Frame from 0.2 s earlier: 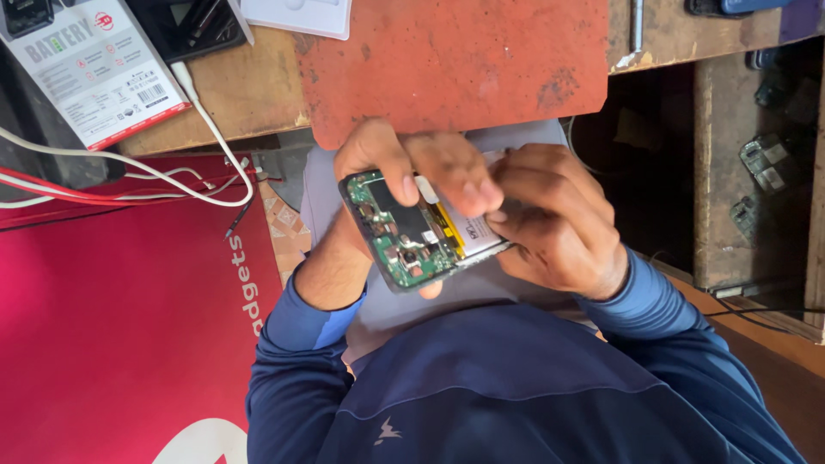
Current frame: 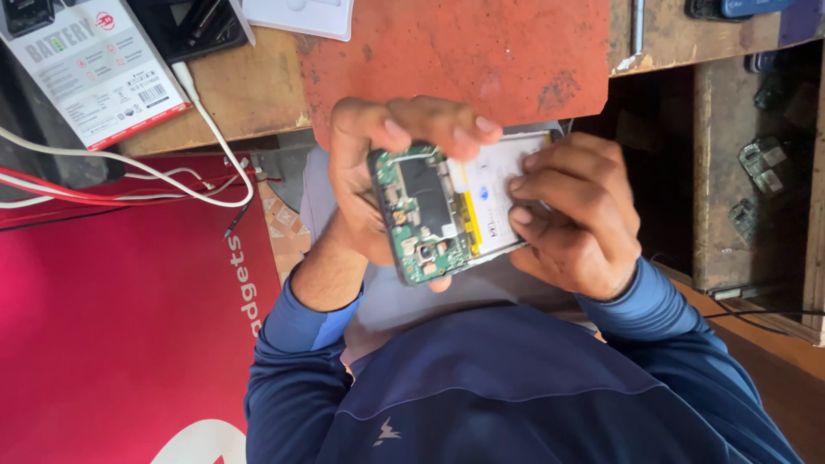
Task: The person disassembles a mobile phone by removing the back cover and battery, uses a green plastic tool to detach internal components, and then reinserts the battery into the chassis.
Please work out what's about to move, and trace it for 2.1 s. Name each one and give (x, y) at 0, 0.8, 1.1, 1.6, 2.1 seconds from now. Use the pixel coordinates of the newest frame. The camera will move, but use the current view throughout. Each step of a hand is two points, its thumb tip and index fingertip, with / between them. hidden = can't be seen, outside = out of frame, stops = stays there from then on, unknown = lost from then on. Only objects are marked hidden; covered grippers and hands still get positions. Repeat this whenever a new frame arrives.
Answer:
opened phone with exposed circuit board and battery: (467, 202) (473, 159) (488, 173) (494, 170) (500, 167)
left hand: (447, 280)/(406, 138) (478, 171)/(456, 89) (486, 186)/(469, 103) (495, 192)/(482, 112) (500, 193)/(491, 114)
right hand: (506, 192)/(532, 209) (505, 184)/(536, 168) (538, 158)/(601, 139) (531, 157)/(595, 117) (532, 156)/(573, 107)

